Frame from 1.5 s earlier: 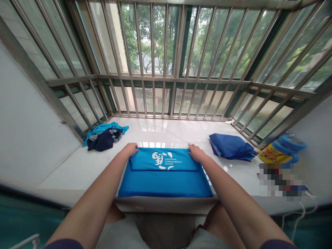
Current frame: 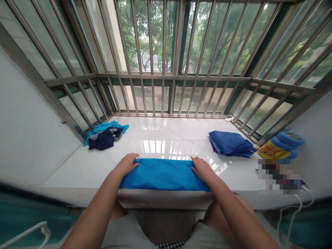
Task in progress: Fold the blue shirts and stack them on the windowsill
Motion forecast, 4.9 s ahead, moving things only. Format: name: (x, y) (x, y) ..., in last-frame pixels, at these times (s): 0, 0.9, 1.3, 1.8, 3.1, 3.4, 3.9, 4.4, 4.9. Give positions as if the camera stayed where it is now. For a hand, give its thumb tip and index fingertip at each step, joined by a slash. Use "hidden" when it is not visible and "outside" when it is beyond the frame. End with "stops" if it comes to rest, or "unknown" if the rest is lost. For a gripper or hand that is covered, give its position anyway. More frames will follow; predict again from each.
bright blue shirt with white lettering: (164, 174) (172, 165) (173, 166) (182, 167) (167, 171) (171, 156) (209, 142) (228, 134) (229, 136)
left hand: (138, 163)/(140, 158) (132, 182)/(137, 176) (142, 166)/(144, 161) (136, 162)/(138, 160) (134, 162)/(136, 160) (134, 162)/(136, 160) (134, 162)/(135, 160) (134, 162)/(136, 161) (113, 148)/(109, 143)
right hand: (193, 167)/(190, 158) (214, 181)/(207, 172) (207, 166)/(210, 169) (214, 167)/(218, 171) (155, 192)/(149, 189) (179, 152)/(179, 152) unknown

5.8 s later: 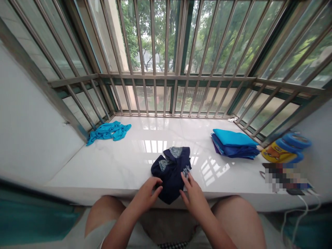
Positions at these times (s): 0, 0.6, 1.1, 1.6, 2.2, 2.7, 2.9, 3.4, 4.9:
navy shirt with patterned shoulders: (171, 173) (177, 182) (174, 184) (179, 210) (172, 169) (168, 123) (153, 142) (143, 154) (179, 219)
left hand: (160, 187)/(161, 183) (161, 169)/(159, 172) (165, 176)/(165, 177) (169, 204)/(166, 190) (132, 147)/(134, 145) (104, 121)/(108, 110) (106, 160)/(113, 151) (174, 181)/(172, 162) (103, 152)/(113, 148)
right hand: (183, 189)/(181, 175) (195, 193)/(191, 189) (187, 190)/(187, 177) (194, 198)/(190, 195) (215, 154)/(207, 151) (234, 120)/(226, 114) (221, 162)/(215, 161) (189, 189)/(184, 180) (241, 205)/(239, 192)

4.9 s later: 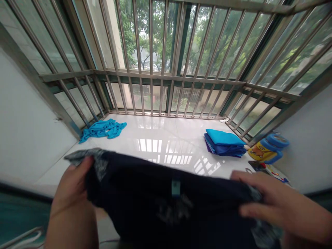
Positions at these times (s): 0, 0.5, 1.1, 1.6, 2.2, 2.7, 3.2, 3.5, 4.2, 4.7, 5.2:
navy shirt with patterned shoulders: (171, 207) (160, 164) (160, 166) (157, 167) (159, 168) (163, 170) (161, 169) (160, 169) (159, 172) (158, 174) (161, 167)
left hand: (100, 148)/(109, 145) (142, 129)/(140, 123) (153, 166)/(153, 158) (137, 143)/(133, 143) (150, 144)/(151, 141) (153, 150)/(153, 142) (153, 151)/(153, 143) (148, 141)/(146, 138) (138, 161)/(144, 158) (144, 154)/(147, 148) (147, 140)/(147, 139)
right hand: (226, 195)/(225, 184) (184, 132)/(185, 127) (168, 178)/(169, 165) (169, 172)/(171, 165) (176, 161)/(175, 159) (182, 144)/(183, 145) (164, 158)/(163, 149) (170, 142)/(171, 140) (182, 162)/(175, 160) (174, 157)/(173, 151) (173, 142)/(174, 140)

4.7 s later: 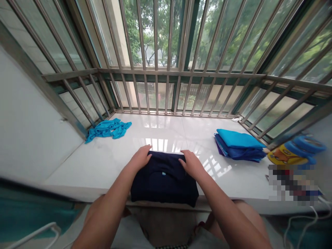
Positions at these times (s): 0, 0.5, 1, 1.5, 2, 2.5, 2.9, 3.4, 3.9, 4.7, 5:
navy shirt with patterned shoulders: (164, 178) (167, 170) (168, 177) (170, 176) (172, 166) (173, 166) (175, 159) (178, 172) (176, 159) (179, 177) (181, 179)
left hand: (149, 156)/(153, 150) (152, 141)/(152, 140) (146, 184)/(152, 177) (155, 180)/(158, 168) (159, 161)/(161, 156) (156, 148)/(155, 147) (149, 165)/(154, 163) (158, 163)/(159, 156) (157, 149)/(158, 149) (151, 191)/(153, 189) (151, 180)/(156, 178)
right hand: (181, 161)/(180, 154) (180, 144)/(182, 142) (194, 185)/(185, 179) (183, 186)/(179, 171) (185, 159)/(181, 158) (188, 152)/(187, 149) (203, 165)/(196, 160) (198, 167)/(195, 162) (198, 157)/(194, 154) (205, 198)/(201, 185) (211, 200)/(214, 198)

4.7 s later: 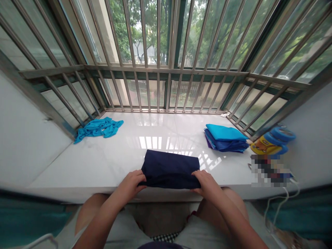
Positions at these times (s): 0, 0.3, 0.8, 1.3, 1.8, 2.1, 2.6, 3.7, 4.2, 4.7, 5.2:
navy shirt with patterned shoulders: (170, 170) (171, 172) (171, 168) (173, 168) (175, 168) (176, 168) (178, 168) (175, 166) (178, 167) (206, 149) (228, 134)
left hand: (143, 185)/(145, 184) (143, 174)/(147, 173) (144, 162)/(141, 156) (144, 163)/(143, 161) (149, 168)/(147, 167) (149, 168)/(147, 168) (149, 167)/(147, 167) (142, 161)/(142, 164) stops
right hand: (194, 188)/(191, 176) (199, 188)/(201, 187) (201, 177)/(206, 182) (205, 177)/(207, 176) (195, 167)/(193, 164) (197, 174)/(197, 168) (202, 171)/(206, 165) (188, 157)/(192, 156) (184, 159)/(188, 161) unknown

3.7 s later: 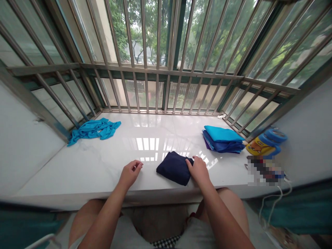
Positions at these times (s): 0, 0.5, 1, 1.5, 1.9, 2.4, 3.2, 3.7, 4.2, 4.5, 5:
navy shirt with patterned shoulders: (175, 168) (179, 170) (206, 150) (226, 135) stops
turquoise shirt with small emblem: (95, 129) (95, 129) (95, 129) (95, 129) (95, 129) (95, 129) (145, 153) (150, 165) (150, 171) (154, 183) (150, 192)
left hand: (142, 164)/(142, 167) (142, 164)/(142, 168) (143, 164)/(142, 169) (143, 164)/(143, 169) (142, 164)/(143, 169) (120, 144)/(120, 143) (155, 184)/(159, 183) (141, 191)/(142, 190) (150, 187)/(147, 185) (134, 182)/(126, 177) unknown
right hand: (188, 159)/(191, 158) (184, 161)/(188, 163) unknown

